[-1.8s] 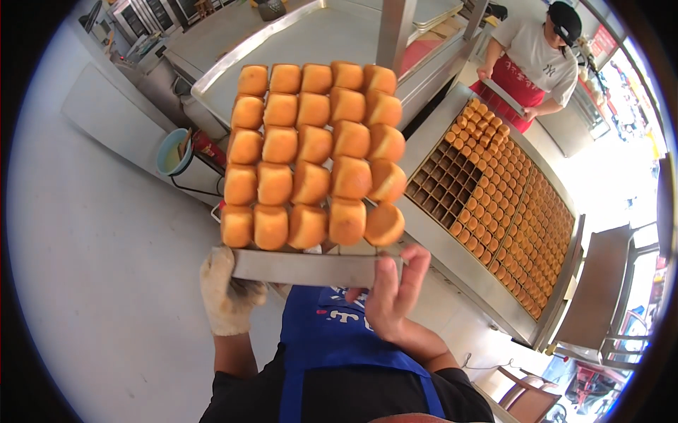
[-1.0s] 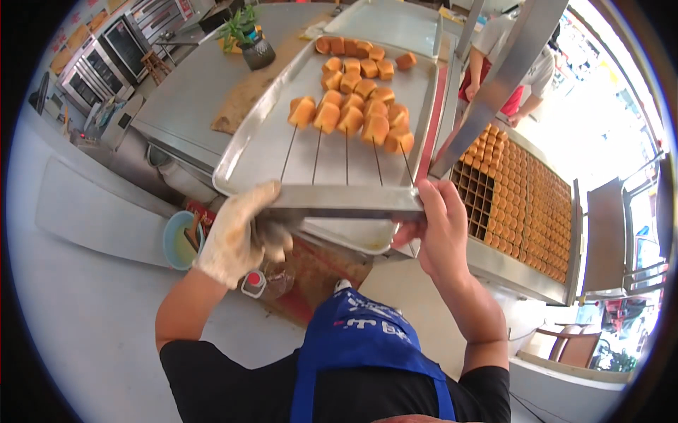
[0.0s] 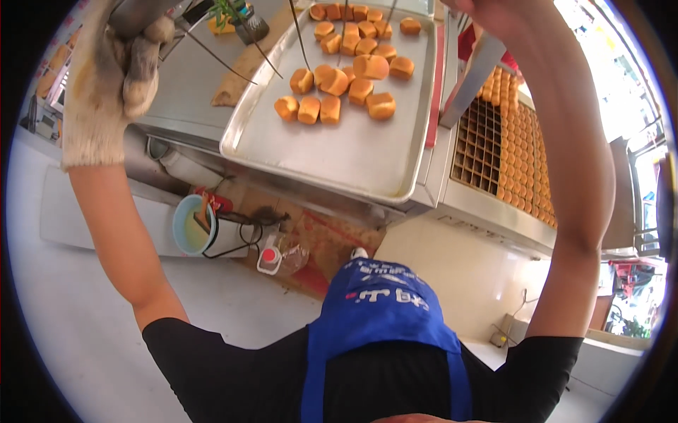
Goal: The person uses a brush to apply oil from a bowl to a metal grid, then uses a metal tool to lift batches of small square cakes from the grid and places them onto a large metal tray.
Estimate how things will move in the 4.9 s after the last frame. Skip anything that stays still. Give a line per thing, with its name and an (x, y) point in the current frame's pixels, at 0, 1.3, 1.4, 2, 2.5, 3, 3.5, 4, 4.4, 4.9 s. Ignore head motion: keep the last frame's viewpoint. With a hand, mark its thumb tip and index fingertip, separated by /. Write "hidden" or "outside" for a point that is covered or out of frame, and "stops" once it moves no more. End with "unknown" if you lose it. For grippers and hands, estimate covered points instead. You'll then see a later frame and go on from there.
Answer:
metal pronged lifting tool: (297, 26) (533, 257) (533, 255) (531, 237) (515, 243) (514, 245) (534, 220) (515, 229) (519, 228) (526, 199)
right hand: outside (553, 257)/(548, 254) (554, 254)/(548, 251) (552, 233)/(545, 237) (535, 239)/(529, 244) (532, 244)/(526, 247) (549, 220)/(544, 227) (532, 229)/(525, 233) (536, 229)/(529, 233) (540, 200)/(536, 208)

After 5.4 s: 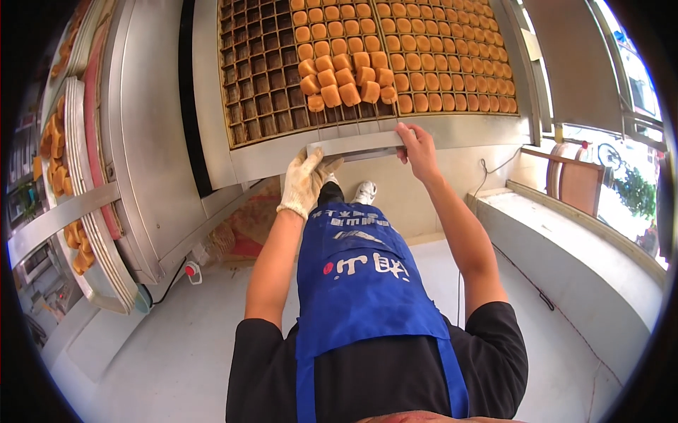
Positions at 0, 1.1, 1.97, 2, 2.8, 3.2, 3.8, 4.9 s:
metal pronged lifting tool: (357, 144) (352, 120) (355, 104) (354, 107) (218, 368) (111, 313) (42, 290) hidden
batch of small square cakes: (345, 74) (344, 62) (347, 56) (346, 56) (145, 328) (75, 289) (63, 322) (78, 335)
left hand: (321, 151)/(325, 143) (313, 123)/(319, 120) (320, 107)/(327, 100) (319, 110)/(326, 102) (210, 396)/(205, 376) (101, 328)/(101, 312) unknown
right hand: (401, 125)/(397, 134) (400, 101)/(394, 112) (406, 83)/(410, 96) (406, 86)/(410, 98) (217, 332)/(220, 315) (101, 298)/(110, 285) unknown

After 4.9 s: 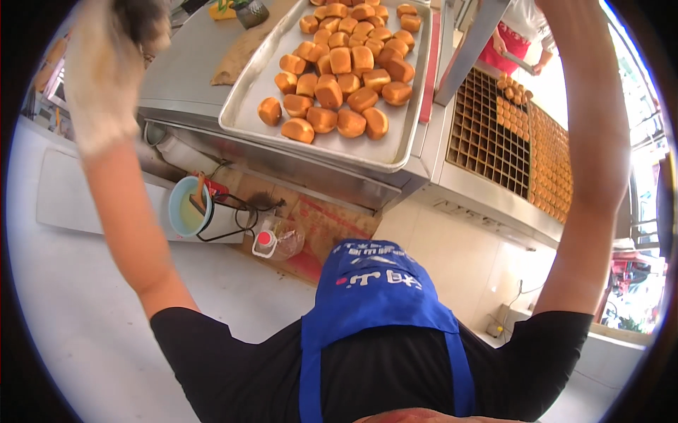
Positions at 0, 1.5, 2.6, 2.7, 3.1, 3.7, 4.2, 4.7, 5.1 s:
metal pronged lifting tool: hidden (511, 224) (541, 170) (543, 173) (559, 182) (555, 237) (532, 266) (530, 268) (544, 264)
large metal tray: (334, 79) (324, 95) (185, 161) (164, 148) (138, 129) (146, 129) (152, 93) (172, 74) (172, 74)

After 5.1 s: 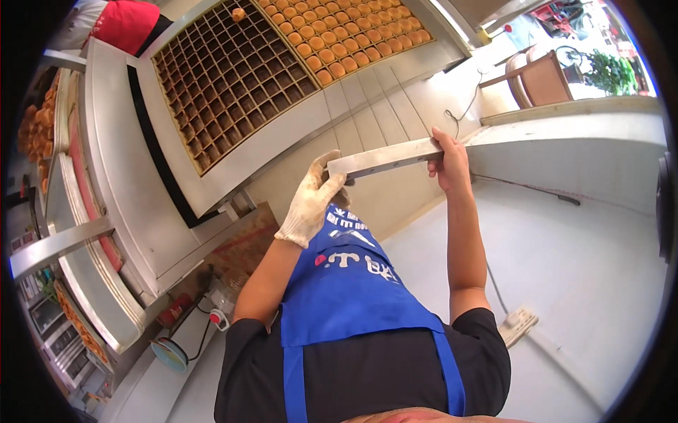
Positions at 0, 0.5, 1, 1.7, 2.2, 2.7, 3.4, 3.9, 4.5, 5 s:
metal pronged lifting tool: (383, 159) (403, 107) (400, 96) (385, 95) (396, 128) (395, 111) (371, 79) (379, 99) (365, 79) (365, 74)
left hand: (342, 177)/(340, 154) (369, 128)/(362, 119) (370, 115)/(360, 112) (355, 109)/(349, 106) (371, 139)/(369, 136) (364, 125)/(364, 123) (337, 83)/(341, 86) (347, 108)/(351, 104) (327, 84)/(337, 88) (329, 85)/(337, 87)
right hand: (436, 129)/(432, 141) (437, 78)/(434, 90) (425, 66)/(424, 78) (413, 67)/(411, 80) (418, 105)/(418, 111) (419, 85)/(420, 94) (397, 53)/(397, 65) (404, 76)/(403, 84) (386, 53)/(386, 65) (390, 51)/(388, 61)

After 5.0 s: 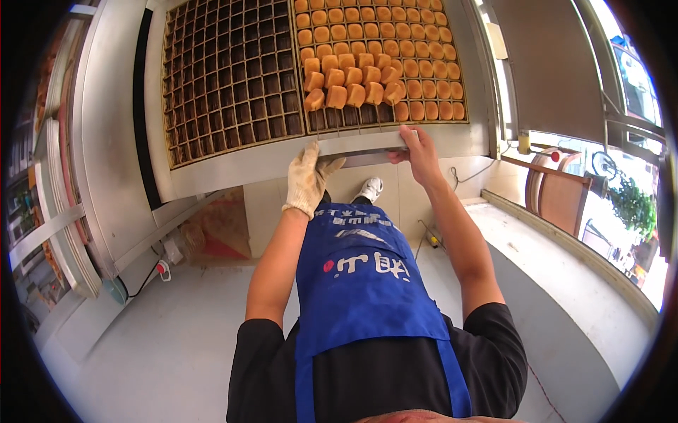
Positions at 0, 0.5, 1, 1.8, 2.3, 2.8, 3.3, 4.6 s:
metal pronged lifting tool: (360, 144) (355, 117) (359, 106) (338, 134) (188, 321) (99, 318) (51, 283) (94, 328)
batch of small square cakes: (352, 79) (349, 73) (350, 59) (327, 57) (120, 277) (69, 299) (45, 258) (58, 317)
left hand: (312, 143)/(323, 146) (309, 112)/(321, 110) (306, 99)/(322, 101) (285, 134)/(298, 125) (164, 342)/(169, 321) (90, 332)/(93, 317) (45, 292)/(51, 279) (110, 346)/(96, 336)
right hand: (404, 126)/(398, 133) (397, 95)/(392, 107) (403, 82)/(396, 97) (403, 113)/(401, 118) (205, 285)/(207, 274) (94, 307)/(96, 296) (39, 275)/(47, 267) (80, 331)/(75, 313)

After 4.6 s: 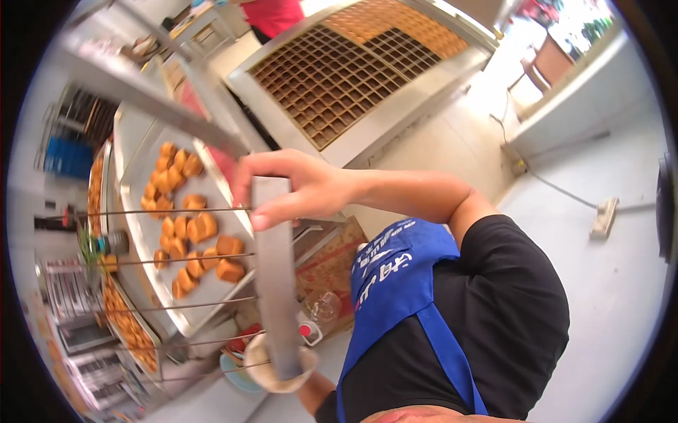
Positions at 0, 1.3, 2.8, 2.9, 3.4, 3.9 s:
metal pronged lifting tool: (275, 275) (516, 74) (489, 71) (491, 76) (487, 65) (478, 70)
left hand: (293, 352)/(256, 347) (506, 75)/(495, 71) (481, 73)/(476, 78) (481, 78)/(479, 84) (473, 68)/(473, 74) (466, 71)/(466, 74)
right hand: (257, 229)/(246, 211) (530, 61)/(529, 62) (492, 56)/(494, 62) (494, 62)/(496, 67) (491, 50)/(494, 56) (484, 58)/(487, 64)

